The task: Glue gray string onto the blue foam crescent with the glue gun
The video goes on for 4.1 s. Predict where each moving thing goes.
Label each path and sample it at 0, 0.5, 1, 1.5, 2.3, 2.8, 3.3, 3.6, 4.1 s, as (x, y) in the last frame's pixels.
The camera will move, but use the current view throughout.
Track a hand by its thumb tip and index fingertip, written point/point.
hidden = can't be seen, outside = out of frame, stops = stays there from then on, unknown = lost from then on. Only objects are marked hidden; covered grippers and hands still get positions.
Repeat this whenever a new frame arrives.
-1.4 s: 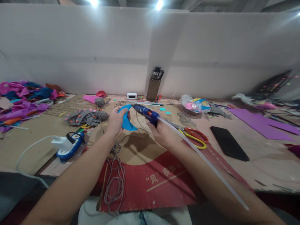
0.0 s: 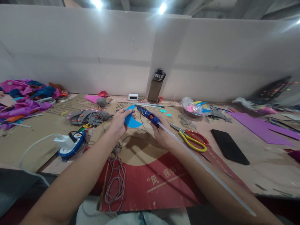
blue foam crescent: (131, 120) (133, 121) (132, 121) (132, 121) (132, 122) (132, 122) (131, 121) (131, 110) (131, 110)

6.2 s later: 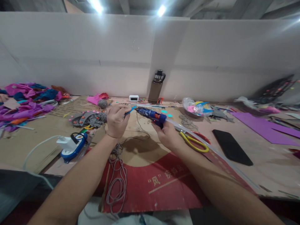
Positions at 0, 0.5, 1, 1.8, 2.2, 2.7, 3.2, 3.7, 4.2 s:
blue foam crescent: (130, 111) (130, 122) (130, 121) (130, 122) (130, 121) (130, 121) stops
left hand: (129, 111)/(131, 110) (134, 110)/(131, 110) (135, 110)/(132, 109) (135, 110)/(132, 110) (132, 110)/(130, 110) (133, 110)/(131, 110) (135, 111)/(132, 110) stops

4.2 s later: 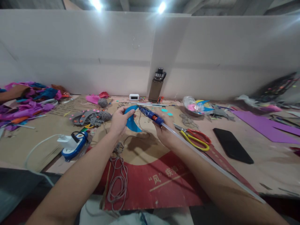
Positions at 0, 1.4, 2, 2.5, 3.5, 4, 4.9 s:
blue foam crescent: (131, 122) (126, 117) (127, 121) (129, 122) (132, 122) (134, 123) (138, 130)
dark blue glue gun: (153, 116) (153, 115) (157, 110) (156, 112) (159, 110) (162, 118) (162, 118)
left hand: (136, 110)/(132, 109) (129, 106)/(126, 104) (129, 110)/(127, 110) (131, 112)/(129, 111) unknown
right hand: (155, 121)/(152, 112) (152, 118)/(153, 120) (155, 116)/(156, 115) (152, 119)/(153, 114) (158, 114)/(159, 115) (150, 114)/(149, 111) (153, 112)/(152, 114)

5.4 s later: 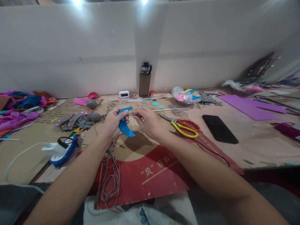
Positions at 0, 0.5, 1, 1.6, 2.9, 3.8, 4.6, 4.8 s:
blue foam crescent: (124, 125) (126, 129) (126, 130) (126, 128) (126, 131) (126, 129) (127, 131) (127, 132)
left hand: (130, 111)/(127, 111) (135, 116)/(132, 117) (135, 117)/(134, 116) (132, 114)/(129, 114) (136, 119)/(133, 116) (135, 116)/(131, 114) (136, 118)/(134, 117) (137, 119)/(134, 117)
right hand: (135, 116)/(133, 118) (139, 112)/(137, 113) (139, 111)/(138, 113) (136, 117)/(134, 120) (138, 113)/(138, 114) (136, 115)/(136, 118) (140, 113)/(137, 115) (140, 112)/(138, 114)

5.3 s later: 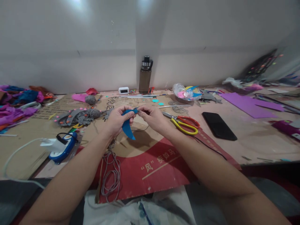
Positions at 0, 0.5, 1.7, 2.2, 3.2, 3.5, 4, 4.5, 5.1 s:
left hand: (136, 113)/(132, 111) (134, 111)/(130, 111) (135, 111)/(131, 111) (136, 114)/(134, 114) (134, 111)/(131, 111) (136, 114)/(133, 114) (138, 115)/(135, 115) (134, 111)/(131, 112) (139, 117)/(136, 116)
right hand: (137, 111)/(136, 114) (137, 115)/(135, 119) (136, 115)/(134, 119) (140, 111)/(138, 114) (136, 116)/(136, 120) (139, 111)/(138, 114) (141, 109)/(140, 112) (135, 117)/(134, 121) (142, 108)/(140, 111)

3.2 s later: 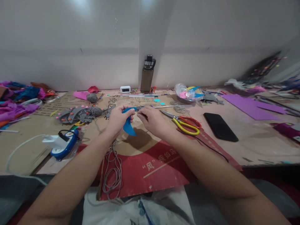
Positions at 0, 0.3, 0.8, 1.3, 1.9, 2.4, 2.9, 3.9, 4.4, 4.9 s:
left hand: (136, 109)/(134, 110) (138, 113)/(136, 113) (141, 114)/(137, 114) (137, 110)/(133, 110) (141, 115)/(138, 115) (136, 109)/(133, 109) (139, 113)/(136, 113) (136, 111)/(133, 110) (140, 115)/(138, 114) (141, 114)/(137, 113)
right hand: (138, 114)/(138, 119) (142, 110)/(140, 113) (143, 107)/(142, 111) (138, 116)/(136, 120) (144, 107)/(142, 110) (137, 115)/(137, 120) (141, 110)/(139, 113) (139, 114)/(138, 118) (143, 108)/(141, 111) (141, 108)/(143, 113)

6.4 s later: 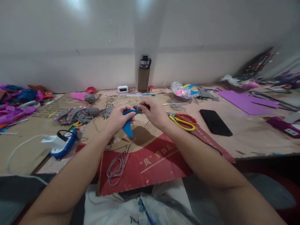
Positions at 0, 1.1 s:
gray string: (117, 162) (121, 156)

